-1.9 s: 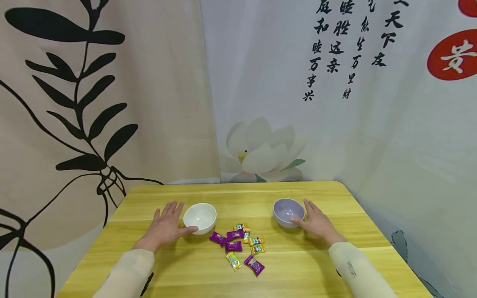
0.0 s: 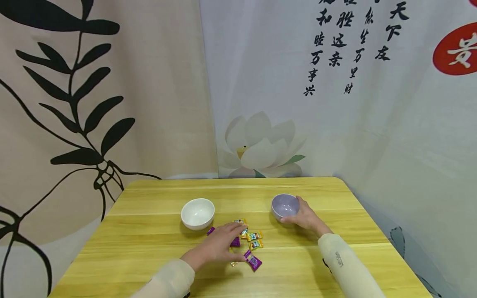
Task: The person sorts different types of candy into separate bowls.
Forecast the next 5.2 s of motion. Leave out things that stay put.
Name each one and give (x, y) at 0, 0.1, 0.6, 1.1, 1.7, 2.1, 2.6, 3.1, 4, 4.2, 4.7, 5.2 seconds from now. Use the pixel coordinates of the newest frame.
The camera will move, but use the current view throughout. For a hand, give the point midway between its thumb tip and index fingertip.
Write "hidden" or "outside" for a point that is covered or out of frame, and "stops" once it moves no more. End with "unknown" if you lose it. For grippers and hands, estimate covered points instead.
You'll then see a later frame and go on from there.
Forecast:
purple wrapped candy: (253, 261) (253, 261) (253, 261) (254, 262) (254, 262) (254, 252) (256, 221) (262, 204) (286, 215) stops
left hand: (242, 241) (244, 244) (251, 254) (250, 258) (250, 260) (250, 252) (253, 222) (259, 205) (281, 202) (274, 201) (255, 201) (240, 217)

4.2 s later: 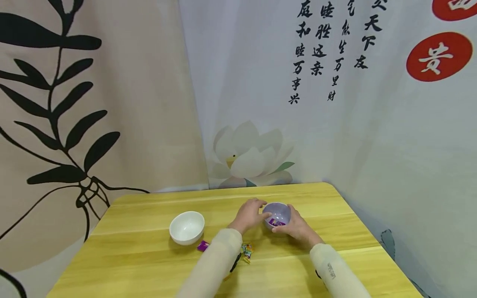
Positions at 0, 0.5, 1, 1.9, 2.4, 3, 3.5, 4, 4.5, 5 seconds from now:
purple wrapped candy: (224, 255) (224, 255) (224, 255) (223, 254) (224, 254) (227, 246) (237, 236) (249, 223) (261, 212) (271, 206)
left hand: (264, 209) (245, 210) (230, 227) (218, 256) (217, 255) (221, 246) (232, 236) (243, 224) (256, 213) (265, 207)

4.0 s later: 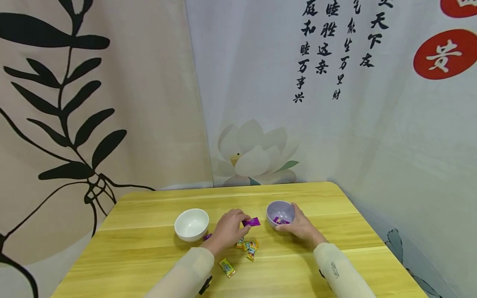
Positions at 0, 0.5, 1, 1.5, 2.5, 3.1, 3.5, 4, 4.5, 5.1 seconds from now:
purple wrapped candy: (252, 222) (264, 211) (274, 205) (284, 219) stops
left hand: (246, 223) (259, 212) (268, 206) (269, 206) (240, 212) (228, 237) (227, 241) (225, 241) (225, 242) (224, 238)

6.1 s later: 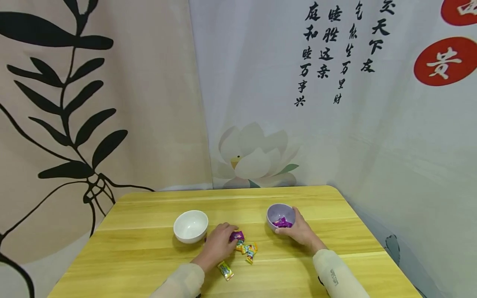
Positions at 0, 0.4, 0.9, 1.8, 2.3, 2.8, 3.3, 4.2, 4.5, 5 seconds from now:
purple wrapped candy: (237, 236) (237, 237) (245, 219) (281, 221) stops
purple wrapped candy: (210, 243) (210, 243) (210, 243) (210, 243) (210, 243) (210, 243) (212, 245) (224, 245) (231, 236) (244, 224)
left hand: (233, 234) (235, 233) (242, 217) (279, 207) (253, 220) (210, 247) (207, 252) (216, 255) (223, 245) (237, 232)

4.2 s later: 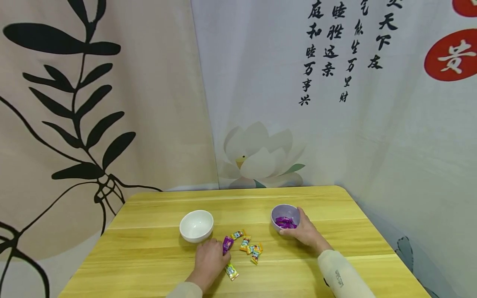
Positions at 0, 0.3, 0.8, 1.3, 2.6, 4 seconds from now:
purple wrapped candy: (227, 245) (234, 236) (248, 225) (269, 212) (282, 219) (282, 219)
left hand: (220, 254) (228, 245) (241, 232) (263, 220) (237, 203) (183, 226)

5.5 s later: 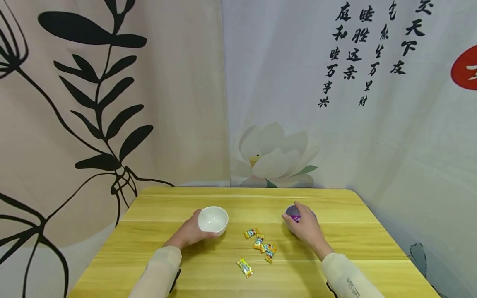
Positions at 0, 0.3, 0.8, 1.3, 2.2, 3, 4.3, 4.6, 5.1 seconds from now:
yellow wrapped candy: (244, 267) (244, 267) (244, 267) (243, 265) (242, 266) (236, 229) (211, 227) stops
right hand: (285, 208) (269, 223) (241, 260) (240, 271) (240, 268) (232, 231) (242, 216) (255, 224) (263, 240)

